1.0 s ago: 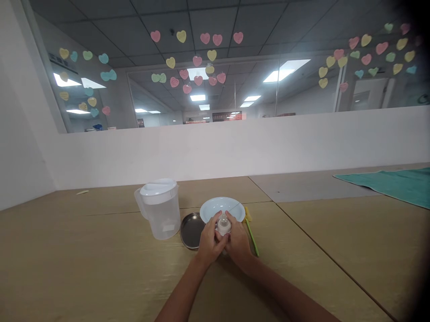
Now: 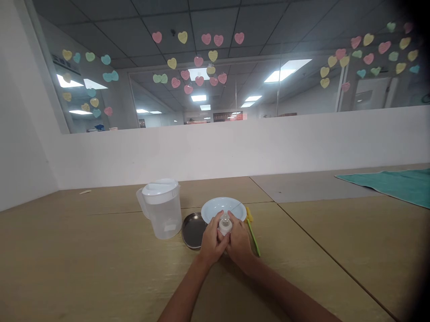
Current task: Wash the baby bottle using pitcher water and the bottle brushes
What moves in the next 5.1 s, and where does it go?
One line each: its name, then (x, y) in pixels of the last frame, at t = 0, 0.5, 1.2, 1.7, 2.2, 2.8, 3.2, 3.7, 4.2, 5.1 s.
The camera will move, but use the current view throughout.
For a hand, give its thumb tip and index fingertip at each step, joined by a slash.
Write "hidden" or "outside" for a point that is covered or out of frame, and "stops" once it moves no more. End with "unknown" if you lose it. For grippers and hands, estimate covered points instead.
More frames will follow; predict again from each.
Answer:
clear dome bottle cap: (225, 223) (226, 220) (228, 220) (230, 220) (237, 220) (237, 213) (232, 214) hidden hidden hidden
left hand: (228, 234)/(223, 213) (220, 230)/(210, 208) (232, 239)/(223, 215) (235, 240)/(226, 215) (237, 244)/(231, 223) (235, 241)/(226, 217) (235, 241)/(226, 218) (232, 240)/(226, 215) (234, 240)/(226, 218) (238, 241)/(227, 214)
right hand: (221, 229)/(227, 211) (227, 227)/(237, 209) (230, 223)/(229, 212) (233, 224)/(233, 211) (238, 229)/(241, 212) (238, 217)/(237, 208) (236, 219)/(234, 206) (226, 226)/(229, 214) (226, 227)/(228, 211) (234, 226)/(229, 206)

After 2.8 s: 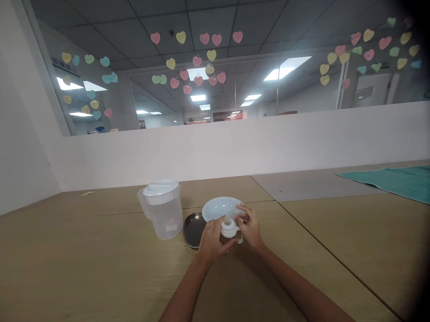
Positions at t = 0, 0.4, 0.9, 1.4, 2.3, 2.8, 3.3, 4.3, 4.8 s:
clear dome bottle cap: (238, 213) (233, 213) hidden hidden hidden (221, 213) stops
right hand: (238, 217)/(237, 208) (236, 218)/(234, 205) (227, 226)/(230, 214) (227, 226)/(229, 211) (235, 226)/(230, 205) (243, 207)/(238, 211) (242, 207)/(240, 209) (231, 228)/(229, 209) (230, 224)/(229, 214)

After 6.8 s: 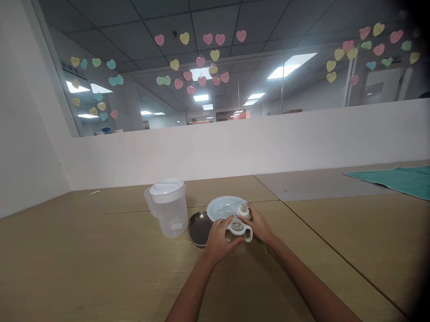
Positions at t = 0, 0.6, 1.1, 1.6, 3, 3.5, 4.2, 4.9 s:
white screw collar ring: (243, 212) (249, 210) (253, 205) (241, 197) (246, 201) (242, 213) (235, 217) (235, 217)
silicone bottle nipple: (245, 207) (251, 209) (253, 199) (242, 191) (235, 209) stops
translucent lidded water pitcher: (170, 208) (170, 208) (170, 208) (170, 208) (170, 208) (170, 208) (176, 200) (196, 200)
left hand: (244, 240)/(235, 216) (244, 239)/(235, 216) (244, 240)/(235, 216) (243, 239)/(235, 216) (201, 216)/(192, 207) (168, 216)/(156, 215) (187, 213)/(161, 209) (199, 215)/(186, 202)
right hand: (241, 215)/(242, 207) (248, 214)/(246, 204) (250, 207)/(251, 199) (242, 197)/(240, 198) (248, 207)/(239, 203) (242, 214)/(240, 209) (247, 213)/(246, 223) (242, 220)/(246, 233)

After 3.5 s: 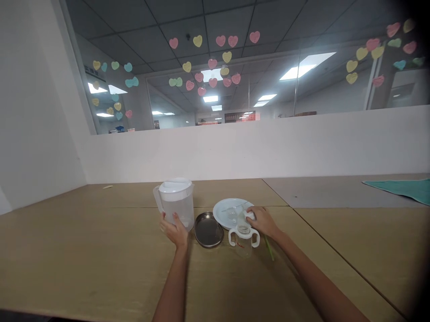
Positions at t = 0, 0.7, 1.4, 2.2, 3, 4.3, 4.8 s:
white screw collar ring: (249, 216) (242, 220) stops
translucent lidded water pitcher: (177, 206) (184, 198) (203, 199) (214, 204) (179, 202) (178, 207) (178, 207)
left hand: (175, 213)/(164, 211) (194, 211)/(169, 206) (206, 215)/(193, 201) (208, 220)/(193, 203) (192, 212)/(166, 213) (244, 209)/(241, 211) (242, 207)/(243, 209)
right hand: (249, 217)/(247, 212) (255, 216)/(253, 227) (248, 223)/(252, 237) stops

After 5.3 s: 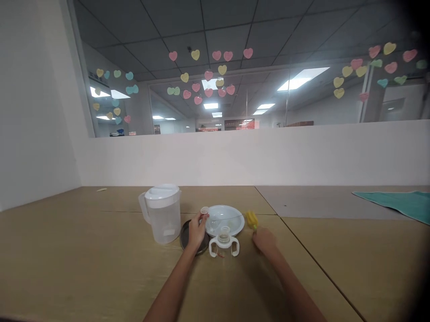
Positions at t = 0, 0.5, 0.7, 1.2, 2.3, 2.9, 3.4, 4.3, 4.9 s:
clear dome bottle cap: (221, 223) (221, 223) (221, 223) (221, 223) (221, 223) (214, 226) (209, 228) (201, 217) (193, 228)
silicone bottle nipple: (204, 211) (210, 224) (206, 222) (197, 214) (194, 223) hidden hidden hidden hidden
yellow sponge brush with green handle: (255, 228) (234, 217) (227, 221) (224, 223) (238, 215) (234, 226) (229, 230) (226, 222) (238, 214)
left hand: (207, 215)/(209, 214) (212, 224)/(215, 224) (209, 223)/(213, 223) (201, 218)/(204, 216) (194, 223)/(194, 221) (208, 226)/(209, 227) (212, 228)/(215, 226) (202, 218)/(200, 210) (189, 233)/(195, 220)
right hand: (257, 232)/(256, 236) (243, 225)/(236, 217) (241, 229)/(232, 220) (240, 230)/(230, 220) (245, 225)/(246, 221) (240, 222)/(246, 232) (236, 224)/(243, 238) (237, 224)/(240, 228) (246, 218)/(247, 223)

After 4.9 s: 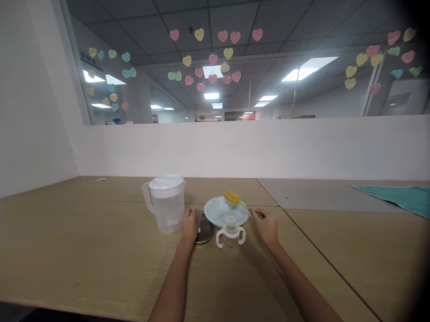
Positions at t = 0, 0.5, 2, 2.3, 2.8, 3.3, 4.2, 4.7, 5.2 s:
white screw collar ring: (230, 219) (230, 219) (230, 219) (230, 219) (230, 219) (217, 217) (200, 214) (198, 224) (196, 227)
thin weighted bottle straw: hidden hidden (199, 219) (202, 227) (202, 228) (202, 230) (202, 232) hidden hidden
left hand: (193, 222)/(198, 210) (225, 209)/(230, 207) (195, 223)/(200, 215) (195, 221)/(199, 213) (201, 219)/(204, 211) (229, 218)/(229, 216) (200, 216)/(201, 212) (198, 227)/(198, 220) (228, 235)/(226, 225)
right hand: (251, 208)/(251, 213) (257, 207)/(256, 211) (250, 209)/(249, 215) (250, 209)/(249, 216) (250, 209)/(250, 215) (253, 206)/(252, 213) (257, 211)/(254, 219) stops

